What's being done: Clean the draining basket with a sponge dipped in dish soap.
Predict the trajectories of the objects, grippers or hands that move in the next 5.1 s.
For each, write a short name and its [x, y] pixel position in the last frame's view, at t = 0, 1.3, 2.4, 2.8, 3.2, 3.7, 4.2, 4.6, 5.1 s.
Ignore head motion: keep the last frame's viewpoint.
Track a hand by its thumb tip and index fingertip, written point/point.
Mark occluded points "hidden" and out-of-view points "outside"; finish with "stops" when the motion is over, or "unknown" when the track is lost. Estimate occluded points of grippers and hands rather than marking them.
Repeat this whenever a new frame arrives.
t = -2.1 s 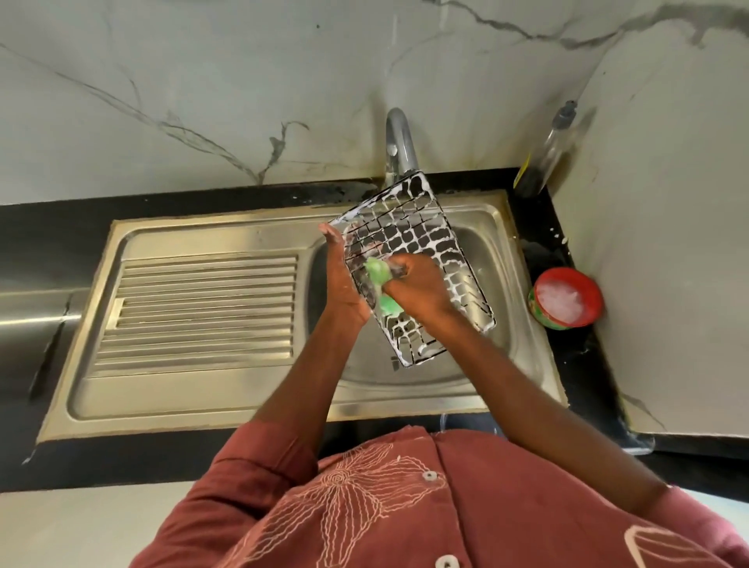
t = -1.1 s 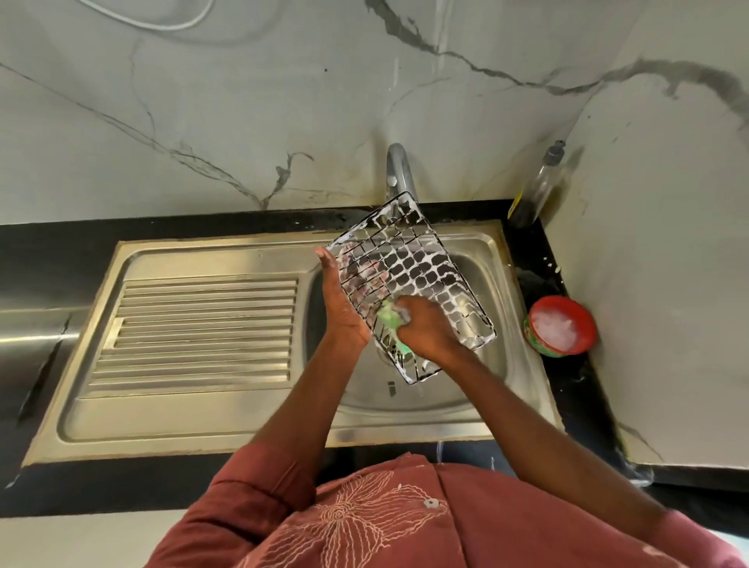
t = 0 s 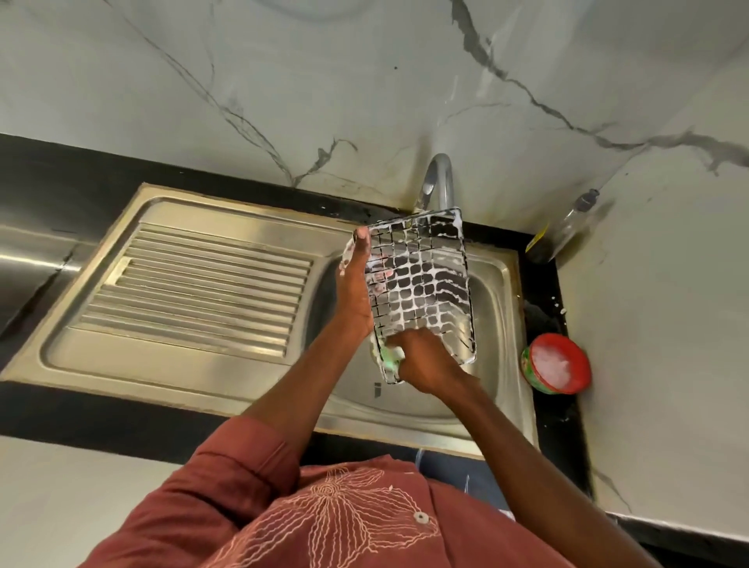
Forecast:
black wire draining basket: [419, 293] [442, 326] [431, 311] [428, 300] [421, 300] [415, 298] [413, 300] [402, 295] [405, 295]
green sponge: [390, 356] [399, 281] [391, 308] [381, 309] [409, 304] [399, 317] [390, 334] [389, 346] [386, 365]
left hand: [371, 230]/[370, 236] [401, 239]/[414, 260] [387, 235]/[391, 255] [381, 228]/[388, 249] [380, 232]/[377, 245] [373, 236]/[376, 248] [371, 229]/[364, 241] [359, 227]/[352, 237] [358, 224]/[361, 229]
right hand: [405, 366]/[387, 345] [413, 284]/[403, 272] [405, 323]/[394, 299] [394, 327]/[382, 309] [415, 325]/[411, 296] [409, 340]/[402, 313] [399, 352]/[393, 328] [399, 358]/[391, 339] [402, 362]/[383, 352]

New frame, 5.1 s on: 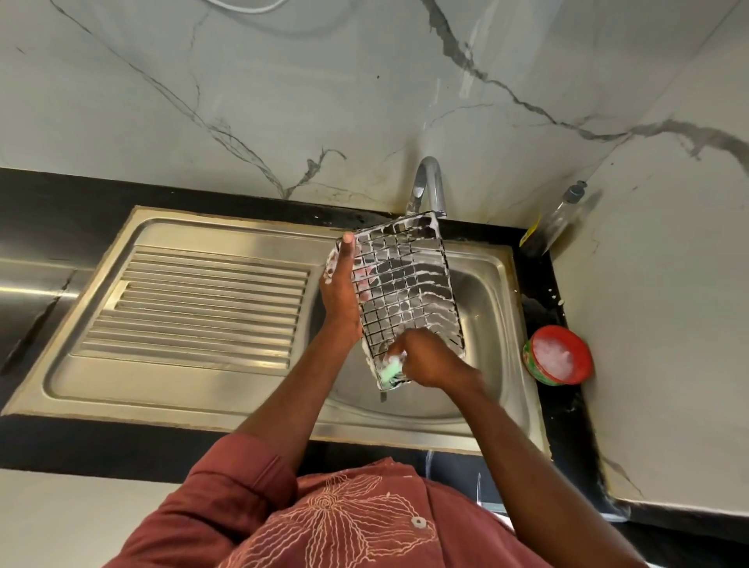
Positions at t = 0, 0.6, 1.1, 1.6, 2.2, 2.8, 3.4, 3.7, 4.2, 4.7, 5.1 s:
black wire draining basket: [405, 300] [402, 313] [425, 348] [399, 339] [410, 321] [404, 313] [412, 319] [423, 334] [410, 333] [404, 330] [409, 335]
green sponge: [391, 370] [403, 359] [407, 334] [412, 310] [384, 354] [400, 354] [437, 253] [417, 247] [396, 257] [429, 295] [426, 289]
left hand: [354, 234]/[357, 238] [381, 239]/[367, 246] [412, 250]/[407, 260] [438, 256]/[404, 251] [460, 275]/[434, 249] [413, 241]/[395, 234] [389, 245]/[375, 244] [402, 239]/[401, 253] [432, 252]/[407, 250] [444, 262]/[421, 245] [435, 252]/[406, 245]
right hand: [406, 367]/[387, 357] [418, 359]/[409, 356] [408, 287]/[404, 263] [432, 321]/[416, 312] [409, 358]/[391, 350] [412, 351]/[401, 340] [436, 258]/[429, 260] [406, 263]/[410, 255] [422, 296]/[405, 262] [444, 320]/[434, 307] [435, 326]/[423, 304]

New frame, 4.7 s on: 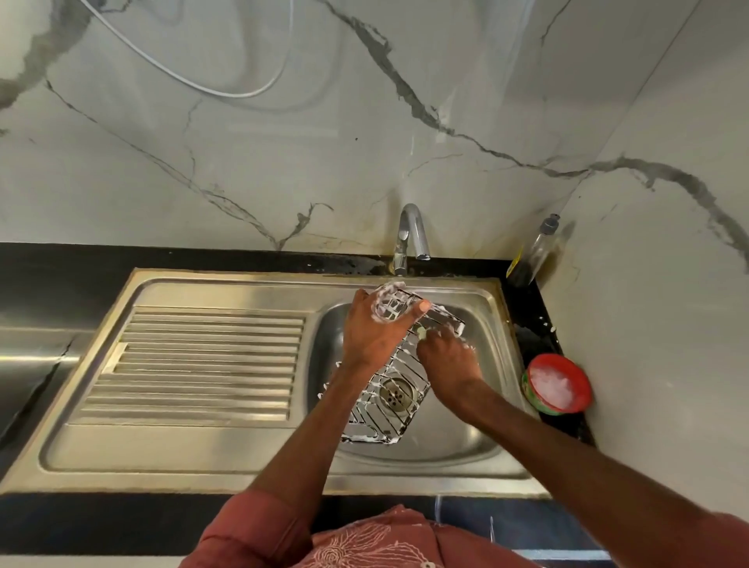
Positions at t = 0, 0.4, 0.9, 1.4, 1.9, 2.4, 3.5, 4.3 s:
black wire draining basket: [398, 372] [404, 377] [405, 353] [425, 359] [433, 346] [439, 359] [427, 358] [421, 361]
green sponge: [421, 334] [417, 329] [403, 395] [406, 406] [406, 405] [407, 319] [400, 326] [422, 321]
left hand: [430, 303]/[407, 289] [421, 294]/[394, 288] [397, 287]/[369, 286] [411, 291]/[392, 284] [400, 280]/[388, 280] [396, 283]/[395, 289] [386, 290]/[380, 294] [384, 289]/[376, 288]
right hand: [439, 358]/[428, 346] [430, 364]/[417, 343] [421, 401]/[414, 380] [424, 408]/[419, 396] [427, 407]/[417, 388] [423, 331]/[421, 321] [412, 353]/[401, 327] [431, 348]/[425, 317]

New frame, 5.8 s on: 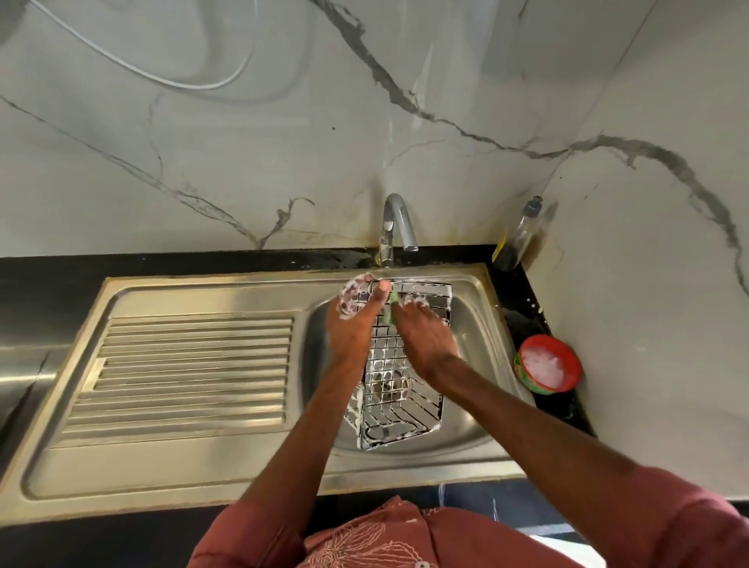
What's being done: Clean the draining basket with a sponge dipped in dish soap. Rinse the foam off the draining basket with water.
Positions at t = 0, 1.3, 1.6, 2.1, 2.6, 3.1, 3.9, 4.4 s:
black wire draining basket: [396, 365] [436, 368] [456, 363] [445, 353] [420, 351] [429, 349] [412, 351] [412, 372]
green sponge: [392, 306] [499, 332] [536, 339] [534, 354] [544, 365] stops
chrome tap handle: [386, 237] [386, 237] [386, 237] [386, 237] [386, 237] [382, 238] [374, 260] [374, 260]
left hand: [388, 283]/[378, 278] [412, 298]/[392, 297] [415, 294]/[400, 301] [397, 293]/[386, 305] [365, 287]/[374, 297] [394, 253]/[388, 272] [362, 263]/[371, 270] [399, 263]/[396, 273]
right hand: [420, 341]/[394, 304] [519, 344]/[515, 336] [560, 351]/[555, 343] [544, 348]/[545, 349] [436, 315]/[436, 299] [446, 327]/[441, 310] [428, 331]/[415, 311] [426, 353]/[403, 333]

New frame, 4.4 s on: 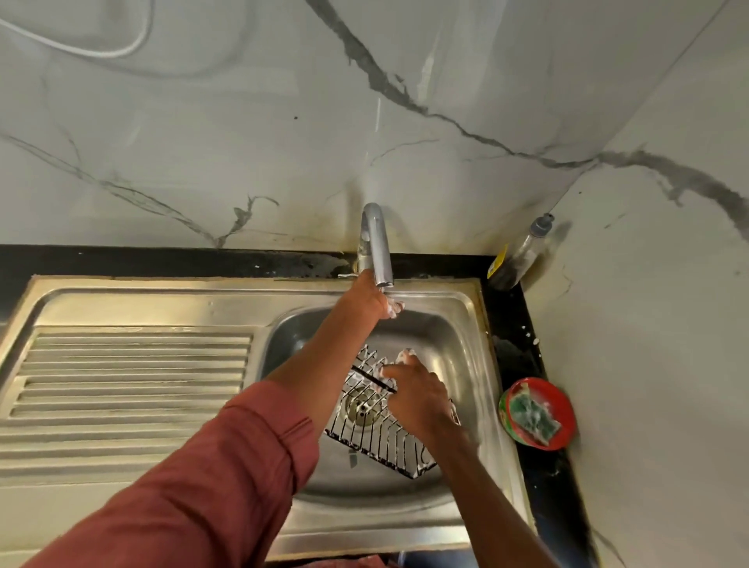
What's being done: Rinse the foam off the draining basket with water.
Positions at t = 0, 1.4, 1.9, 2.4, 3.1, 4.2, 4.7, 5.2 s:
black wire draining basket: [380, 422] [394, 419] [405, 427] [386, 420] [389, 417] [344, 403] [340, 405] [338, 410]
left hand: [378, 284]/[376, 291] [376, 319]/[379, 298] [384, 298]/[369, 300] [379, 298]/[379, 297] [392, 328]/[389, 319] [330, 391]/[317, 343] [333, 388]/[323, 340] [335, 390]/[327, 341]
right hand: [399, 400]/[375, 372] [409, 396]/[387, 369] [410, 399]/[387, 372] [402, 400]/[380, 377] [400, 397]/[384, 379] [365, 287]/[378, 306] [371, 321]/[362, 320] [367, 323]/[360, 313]

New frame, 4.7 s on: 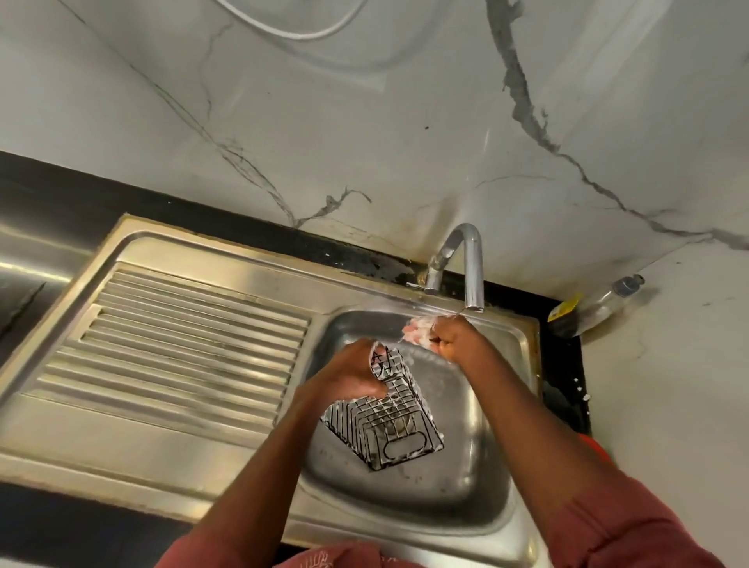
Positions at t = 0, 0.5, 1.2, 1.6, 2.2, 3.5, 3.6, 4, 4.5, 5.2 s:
black wire draining basket: [386, 412] [385, 417] [385, 419] [381, 416] [380, 421] [377, 421] [373, 423] [375, 421] [372, 425] [378, 427]
left hand: [385, 394]/[380, 344] [387, 397]/[385, 346] [390, 395]/[386, 344] [390, 396]/[385, 346] [390, 399]/[386, 349] [387, 398]/[386, 349] [385, 395]/[385, 347] [386, 399]/[388, 350] [383, 404]/[383, 354] [390, 404]/[391, 356]
right hand: [428, 336]/[419, 333] [424, 337]/[419, 326] [427, 343]/[422, 336] [419, 348]/[405, 339] [424, 338]/[415, 333] [420, 336]/[425, 342] [416, 342]/[418, 340] [408, 341]/[398, 341] [426, 299]/[435, 316] [444, 301]/[444, 330]

